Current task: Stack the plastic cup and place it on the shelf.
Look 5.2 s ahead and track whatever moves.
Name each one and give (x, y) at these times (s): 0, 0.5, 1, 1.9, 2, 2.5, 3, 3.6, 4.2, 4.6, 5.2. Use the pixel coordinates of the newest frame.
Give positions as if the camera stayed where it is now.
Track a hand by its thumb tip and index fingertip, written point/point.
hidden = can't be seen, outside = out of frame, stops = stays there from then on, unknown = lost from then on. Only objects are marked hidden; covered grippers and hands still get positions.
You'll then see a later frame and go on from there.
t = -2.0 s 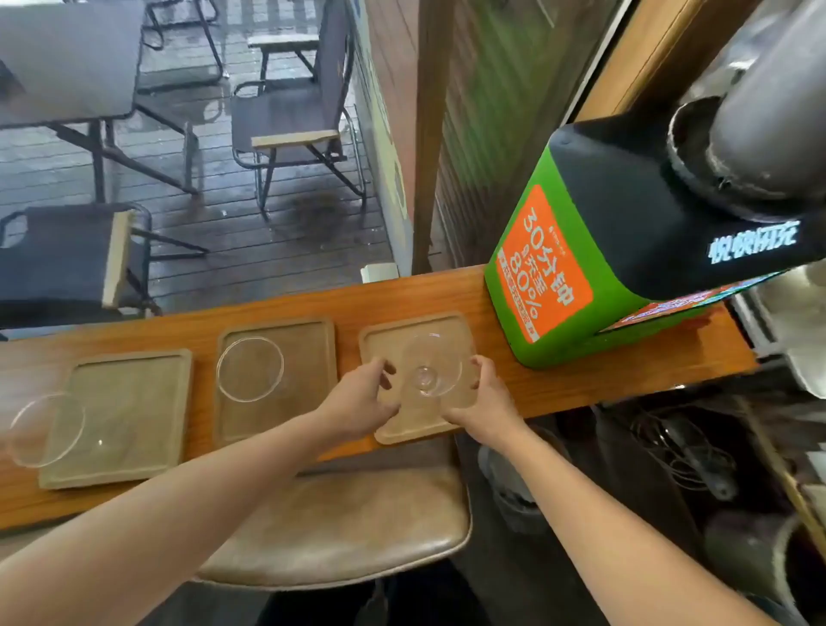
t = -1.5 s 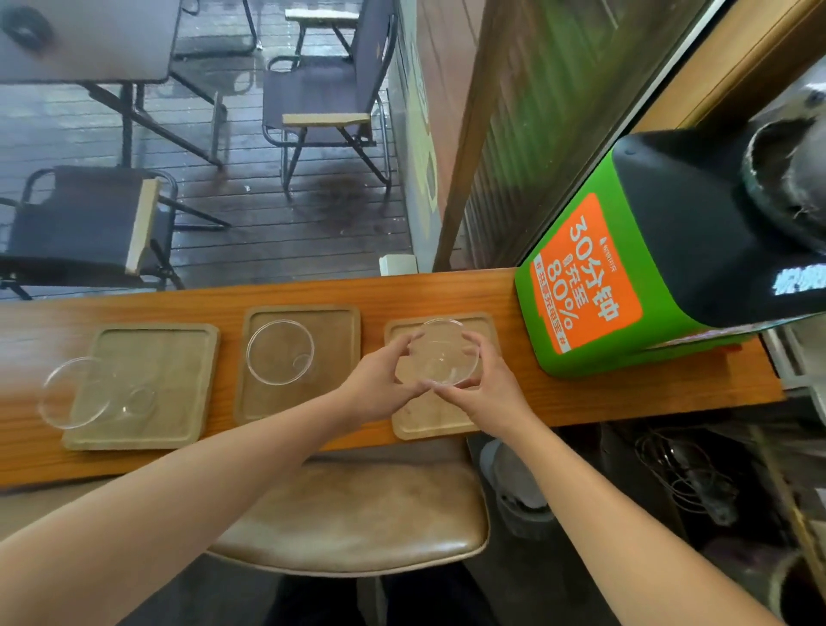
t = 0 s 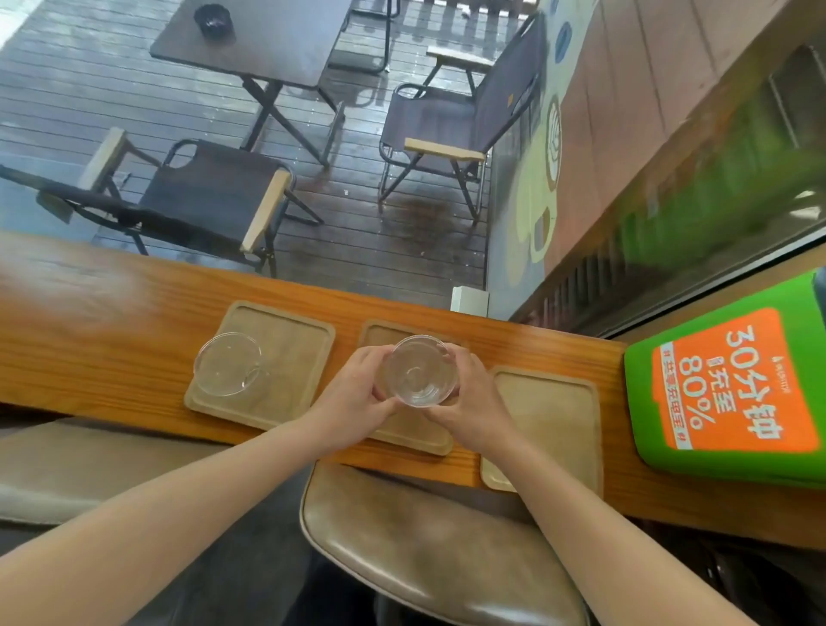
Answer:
clear plastic cup: (419, 372) (417, 376) (418, 382) (378, 352) (362, 348) (212, 308) (190, 331) (242, 344) (246, 339) (239, 291) (250, 273)
clear plastic cup: (417, 378) (417, 378) (417, 385) (382, 364) (366, 359) (208, 322) (180, 343) (235, 350) (240, 343) (228, 299) (235, 284)
clear plastic cup: (234, 365) (234, 365) (234, 365) (234, 365) (234, 365) (234, 365) (234, 365) (234, 365) (240, 350) (224, 307) (227, 297)
left hand: (408, 397)/(401, 346) (410, 402)/(405, 345) (424, 415)/(409, 353) (363, 336)/(357, 320) (346, 328)/(342, 319) (179, 284)/(195, 276) (154, 354)/(176, 297) (214, 366)/(228, 322) (227, 363)/(245, 308) (211, 323)/(237, 254) (219, 306)/(239, 239)
right hand: (406, 400)/(430, 344) (408, 403)/(427, 347) (408, 418)/(440, 350) (390, 346)/(392, 312) (374, 341)/(376, 308) (207, 311)/(245, 245) (185, 368)/(216, 297) (233, 377)/(271, 316) (224, 366)/(265, 316) (208, 321)/(254, 269) (214, 304)/(282, 251)

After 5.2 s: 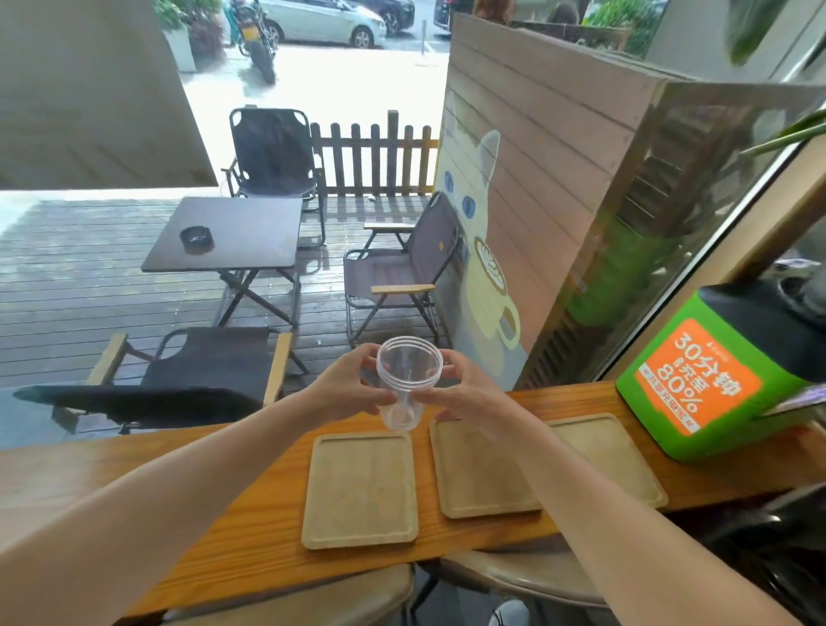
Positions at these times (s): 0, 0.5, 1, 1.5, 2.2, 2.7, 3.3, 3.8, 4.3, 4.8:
clear plastic cup: (407, 374) (487, 385) (709, 447) outside outside outside outside outside outside outside
clear plastic cup: (405, 382) (483, 392) (696, 452) outside outside outside outside outside stops
clear plastic cup: (404, 391) (480, 401) (700, 466) outside outside outside outside outside stops
left hand: (400, 399)/(393, 354) (482, 403)/(478, 363) (709, 466)/(719, 422) outside outside outside outside outside outside outside
right hand: (409, 394)/(424, 354) (479, 398)/(505, 359) (727, 477)/(745, 439) outside outside outside outside outside outside outside

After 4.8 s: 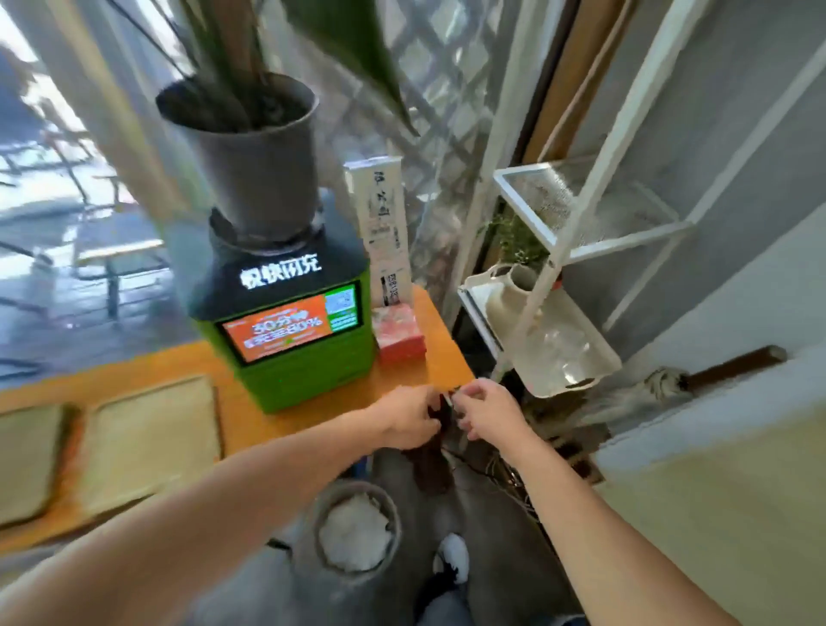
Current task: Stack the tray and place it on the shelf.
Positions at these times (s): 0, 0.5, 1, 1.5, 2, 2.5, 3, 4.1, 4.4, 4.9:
light square wooden tray: (150, 443) (150, 443) (150, 443) (150, 443) (149, 437) (133, 441) (18, 442) outside stops
dark square wooden tray: (26, 462) (26, 462) (26, 462) (26, 462) (26, 462) (26, 462) (26, 462) (26, 462) (26, 462) outside
left hand: (435, 421)/(434, 406) outside outside (15, 466)/(27, 458) (93, 452)/(79, 449) (78, 448)/(74, 437) outside outside outside outside
right hand: (454, 397)/(457, 399) (53, 556)/(52, 558) (34, 536)/(48, 529) (138, 427)/(155, 418) (176, 434)/(225, 405) (159, 430)/(197, 430) (51, 428)/(93, 421) outside/(68, 433) outside/(66, 439) outside/(52, 452)

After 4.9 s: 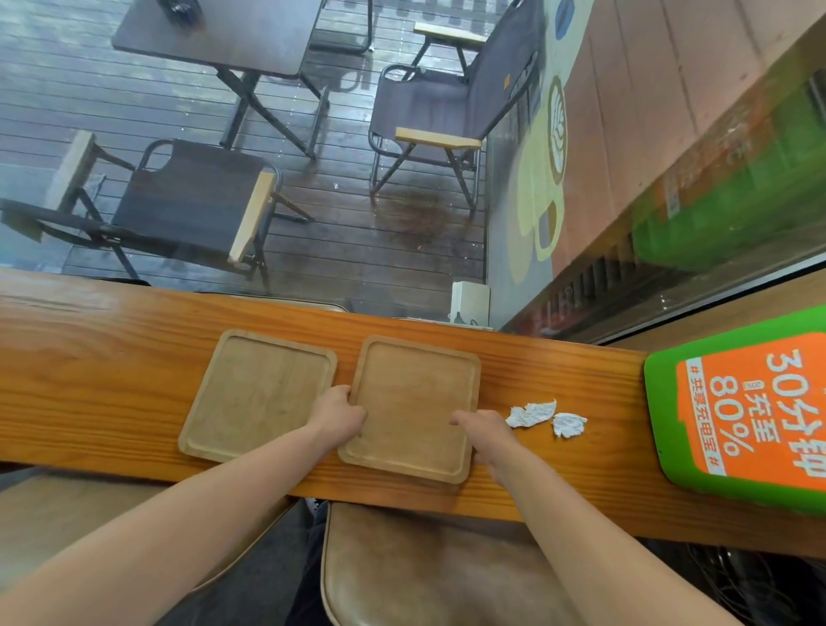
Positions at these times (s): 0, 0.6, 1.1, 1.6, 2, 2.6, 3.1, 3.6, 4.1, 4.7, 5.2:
light square wooden tray: (412, 408) (417, 414) (373, 389) (261, 398) (262, 406) (265, 400) (263, 401) (262, 399) (261, 400) (266, 397) (268, 395)
dark square wooden tray: (407, 476) (413, 488) (373, 464) (254, 473) stops
square wooden tray: (259, 396) (259, 396) (259, 396) (259, 396) (259, 396) (259, 396) (259, 396) (244, 473) stops
left hand: (360, 407)/(348, 384) (369, 422)/(356, 406) (314, 391)/(321, 386) (195, 391)/(204, 385) (199, 395)/(205, 395) (193, 394)/(198, 403) (194, 395)/(202, 402) (190, 395)/(202, 396) (220, 389)/(208, 384) (228, 381)/(218, 389) (234, 359)/(236, 372)
right hand: (449, 416)/(463, 417) (460, 430)/(466, 424) (421, 406)/(427, 398) (296, 415)/(326, 413) (298, 421)/(318, 420) (293, 404)/(336, 408) (288, 408)/(327, 408) (294, 418)/(326, 417) (295, 415)/(323, 418) (289, 396)/(337, 413) (275, 391)/(327, 396)

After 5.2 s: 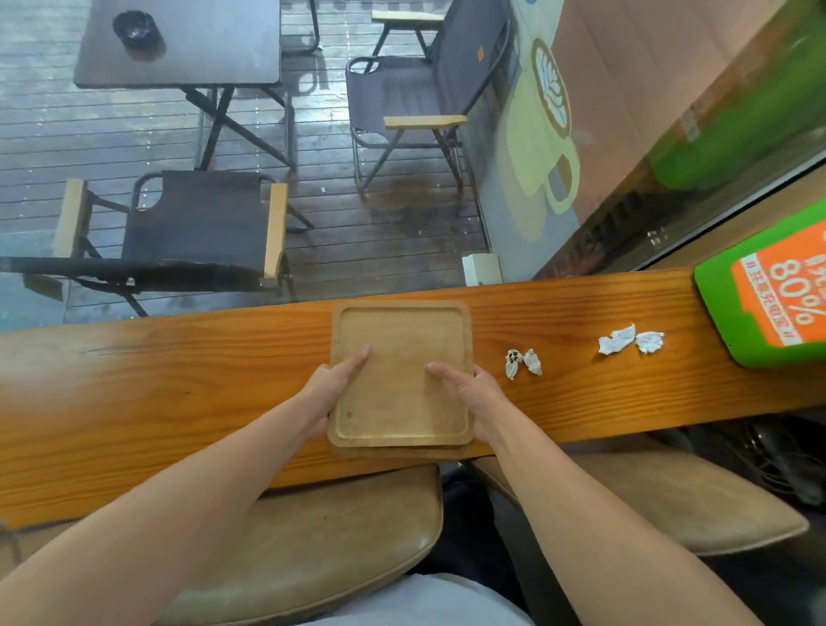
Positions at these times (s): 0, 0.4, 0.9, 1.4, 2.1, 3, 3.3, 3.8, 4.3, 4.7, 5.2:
light square wooden tray: (401, 374) (462, 403) (781, 576) outside outside outside outside outside outside outside outside
dark square wooden tray: (401, 450) (422, 464) (630, 562) outside outside outside outside outside outside outside outside
square wooden tray: (401, 456) (420, 468) (630, 575) outside outside outside outside outside outside outside outside
left hand: (376, 344)/(356, 365) (433, 335)/(410, 354) (728, 446)/(619, 425) outside outside outside outside outside outside outside outside
right hand: (425, 362)/(447, 364) (493, 373)/(496, 389) (785, 494)/(737, 492) outside outside outside outside outside outside outside outside

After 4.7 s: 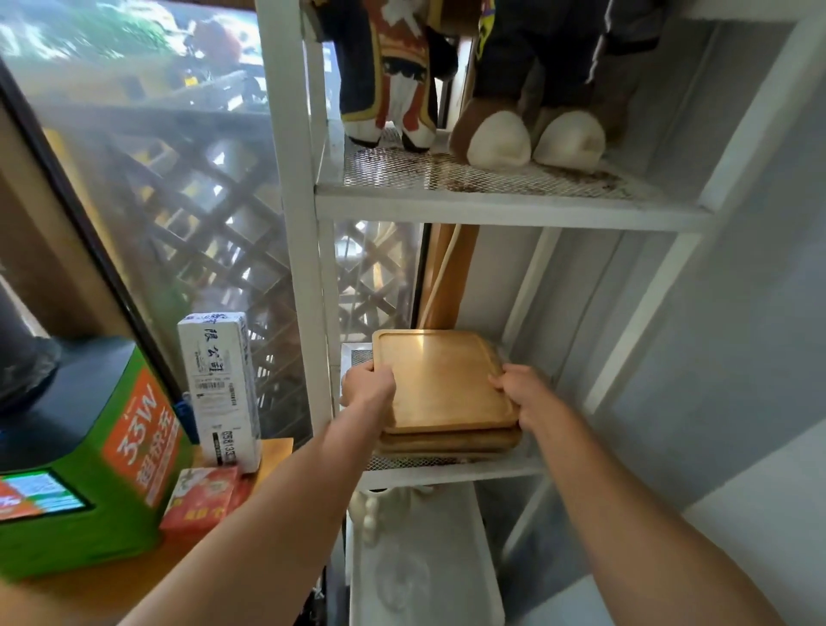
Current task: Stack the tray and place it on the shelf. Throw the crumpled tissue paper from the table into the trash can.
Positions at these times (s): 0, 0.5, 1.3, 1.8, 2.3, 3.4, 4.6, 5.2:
light square wooden tray: (441, 379) (438, 375) (434, 388) (438, 396) (437, 398) (277, 512) hidden hidden
left hand: (382, 366)/(393, 370) (383, 359)/(392, 366) (378, 374)/(387, 370) (381, 386)/(392, 374) (378, 403)/(372, 377) outside outside outside
right hand: (486, 380)/(486, 374) (485, 377)/(486, 366) (482, 386)/(488, 375) (484, 394)/(491, 382) (479, 396)/(491, 388) outside outside outside

